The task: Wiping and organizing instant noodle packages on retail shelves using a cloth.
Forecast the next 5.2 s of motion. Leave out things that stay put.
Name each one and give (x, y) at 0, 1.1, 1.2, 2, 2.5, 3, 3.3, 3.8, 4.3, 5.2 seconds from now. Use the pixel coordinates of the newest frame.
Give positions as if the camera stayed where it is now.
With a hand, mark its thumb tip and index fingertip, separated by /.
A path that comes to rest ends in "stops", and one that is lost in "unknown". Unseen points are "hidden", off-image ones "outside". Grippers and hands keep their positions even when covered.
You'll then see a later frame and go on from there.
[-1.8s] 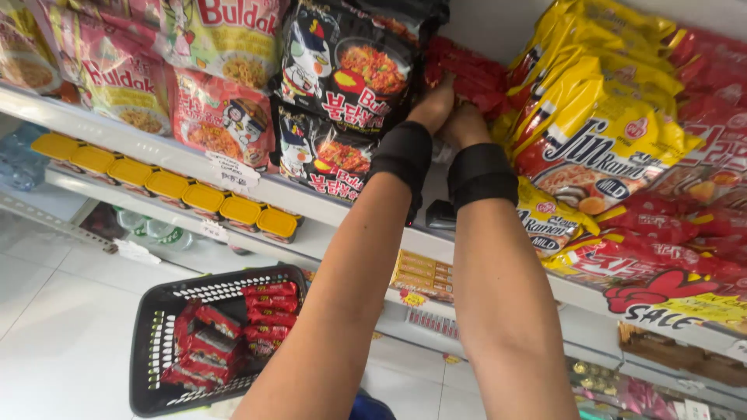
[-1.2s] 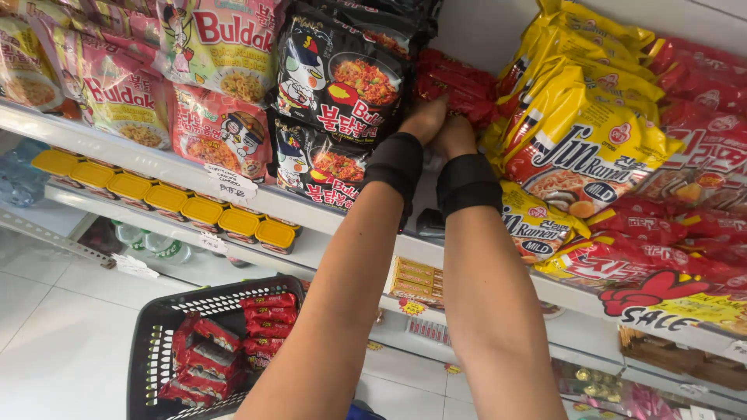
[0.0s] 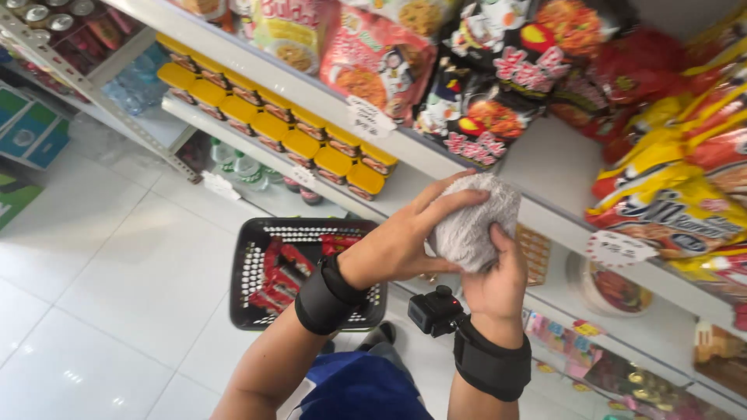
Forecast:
grey-white cloth: (474, 219) (322, 240) (324, 244) (323, 254) (304, 260) (295, 256) (296, 243) (333, 223) (349, 220) (261, 210)
red Buldak noodle packet: hidden hidden hidden (301, 282) (294, 261) (303, 230) (284, 261) (292, 218) (294, 217) (291, 183)
left hand: (464, 276)/(484, 194) (314, 263)/(316, 261) (315, 275)/(321, 269) (300, 275)/(299, 275) (300, 266)/(304, 254) (291, 237)/(301, 234) (282, 216)/(288, 210) (300, 207)/(294, 199) (292, 213)/(291, 210) (265, 173)/(281, 155)
right hand: (499, 229)/(487, 195) (315, 247)/(336, 233) (317, 250)/(340, 235) (317, 255)/(341, 250) (308, 264)/(316, 242) (295, 269)/(308, 240) (293, 256)/(310, 226) (336, 235)/(342, 213) (351, 231)/(359, 206) (262, 237)/(251, 208)

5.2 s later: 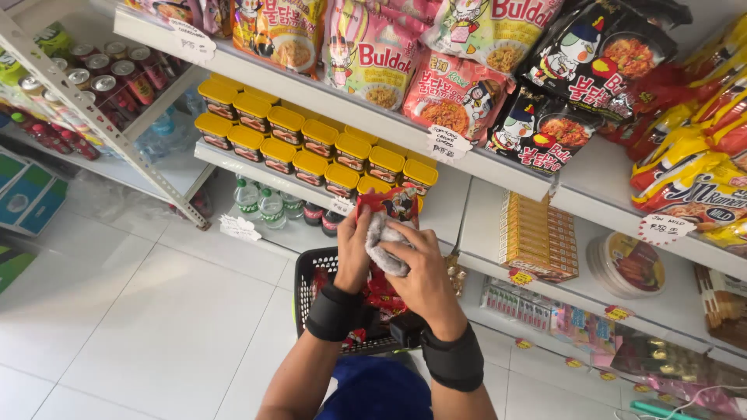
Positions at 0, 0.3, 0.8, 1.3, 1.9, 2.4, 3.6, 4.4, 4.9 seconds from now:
grey-white cloth: (386, 244) (430, 204) (403, 237) (422, 230) (491, 247) (496, 250) (501, 242) (495, 213) (514, 217)
red Buldak noodle packet: (391, 217) (397, 220) (382, 237) (398, 232) (452, 268) (475, 237) (479, 222) (461, 226) (458, 226)
left hand: (368, 211)/(376, 193) (386, 226)/(396, 202) (381, 222)/(387, 206) (396, 223)/(406, 206) (450, 251)/(451, 236) (467, 223)/(470, 221) (460, 209)/(470, 201) (443, 201)/(453, 191) (409, 195)/(429, 190)
right hand: (389, 268)/(380, 243) (422, 219)/(430, 196) (401, 259)/(393, 233) (419, 252)/(420, 225) (479, 259)/(493, 240) (493, 274)/(494, 249) (500, 268)/(492, 236) (498, 234)/(487, 208) (514, 231)/(509, 211)

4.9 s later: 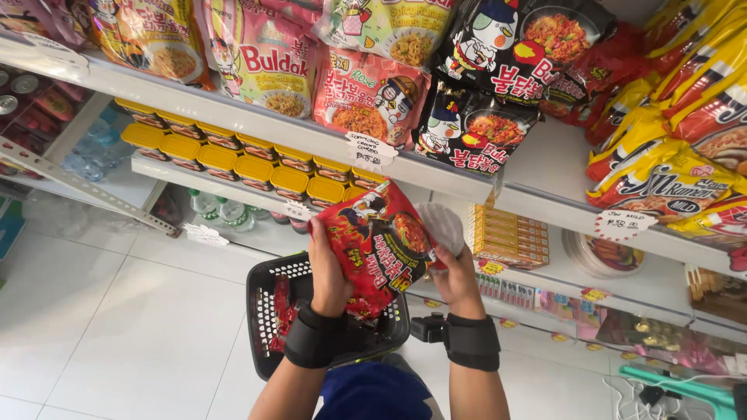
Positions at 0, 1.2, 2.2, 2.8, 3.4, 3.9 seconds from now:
grey-white cloth: (442, 229) (419, 223) (415, 247) (425, 254) (410, 253) (422, 286)
red Buldak noodle packet: (376, 247) (351, 216) (353, 224) (363, 230) (394, 314) (368, 285)
left hand: (310, 222)/(339, 210) (339, 224)/(337, 205) (315, 231)/(329, 215) (313, 229)/(330, 213) (396, 274)/(388, 240) (364, 253)/(354, 227)
right hand: (439, 247)/(439, 220) (424, 249)/(404, 226) (399, 261)/(391, 249) (419, 259)/(429, 237) (404, 275)/(397, 253) (437, 317)/(423, 297)

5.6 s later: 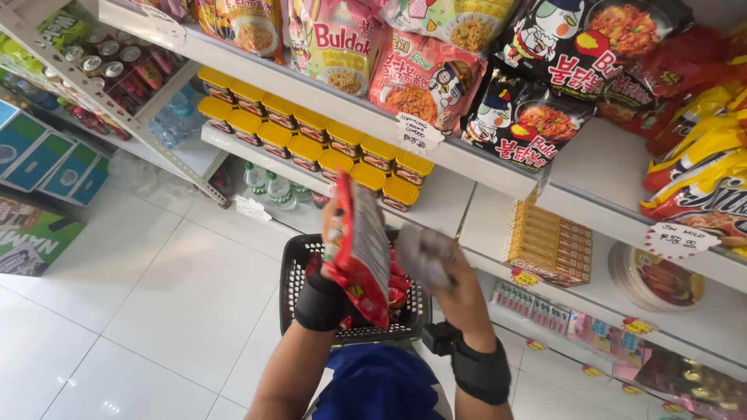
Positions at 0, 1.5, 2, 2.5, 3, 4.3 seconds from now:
grey-white cloth: (425, 254) (544, 300) (636, 247) (579, 254) (689, 272) (742, 140)
red Buldak noodle packet: (358, 247) (468, 221) (618, 172) (630, 174) (671, 188) (693, 118)
left hand: (341, 198)/(362, 202) (459, 200)/(454, 187) (552, 168)/(544, 150) (589, 139)/(583, 130) (670, 162)/(690, 148) (635, 113)/(689, 69)
right hand: (423, 284)/(418, 257) (552, 319)/(549, 270) (669, 261)/(655, 229) (611, 261)/(598, 238) (702, 281)/(691, 244) outside

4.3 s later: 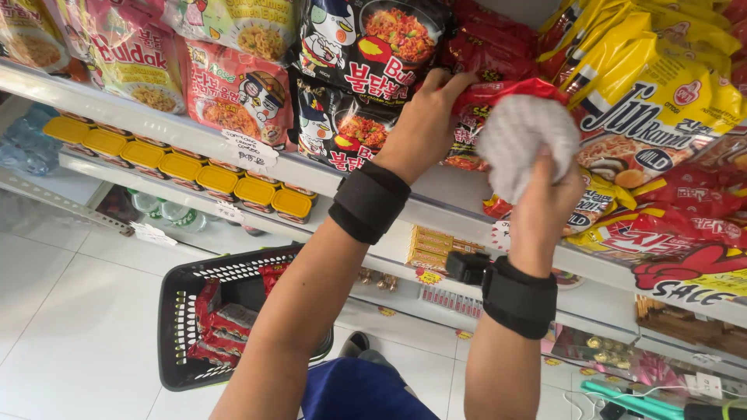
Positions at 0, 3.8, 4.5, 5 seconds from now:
grey-white cloth: (528, 142) hidden (213, 249) (231, 261)
red Buldak noodle packet: (208, 301) (208, 301) (208, 301) (236, 279)
left hand: (447, 120)/(475, 74) (375, 180)/(330, 110) (215, 260)/(210, 233) (246, 289)/(245, 291)

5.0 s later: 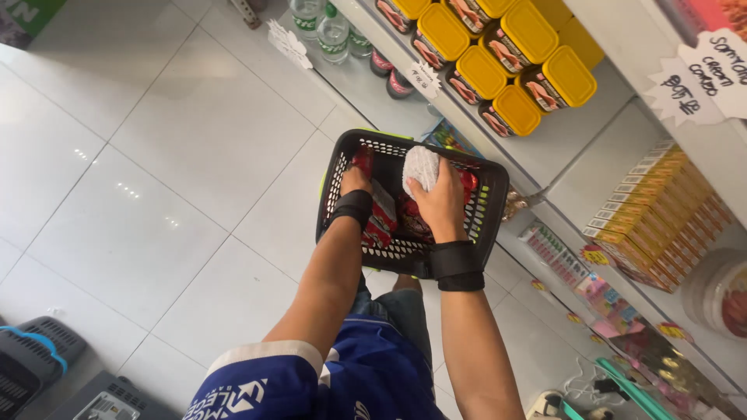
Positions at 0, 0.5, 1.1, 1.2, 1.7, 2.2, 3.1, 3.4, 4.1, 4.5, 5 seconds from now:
grey-white cloth: (420, 170) (443, 162) (582, 197) (580, 238) (562, 270) (556, 275) (608, 263) (615, 254) outside (714, 194) (687, 165)
red Buldak noodle packet: (362, 163) (396, 197) (530, 198) (552, 213) (591, 251) (586, 266) (608, 268) (596, 257) (572, 213) (618, 235) (564, 228)
left hand: (364, 177)/(360, 177) (391, 173)/(388, 172) (521, 164)/(521, 156) (543, 176)/(548, 168) (582, 221)/(584, 203) (579, 239)/(591, 231) (580, 253)/(600, 237) (586, 225)/(575, 212) (557, 178)/(560, 184) (612, 176)/(628, 153) (557, 143)/(541, 188)
right hand: (409, 180)/(436, 152) (437, 175)/(457, 148) (564, 213)/(597, 185) (580, 248)/(601, 212) (561, 290)/(569, 249) (559, 291)/(564, 254) (612, 277)/(618, 239) (636, 264)/(628, 233) (708, 255)/outside (642, 231)/(695, 187) (639, 190)/(687, 149)

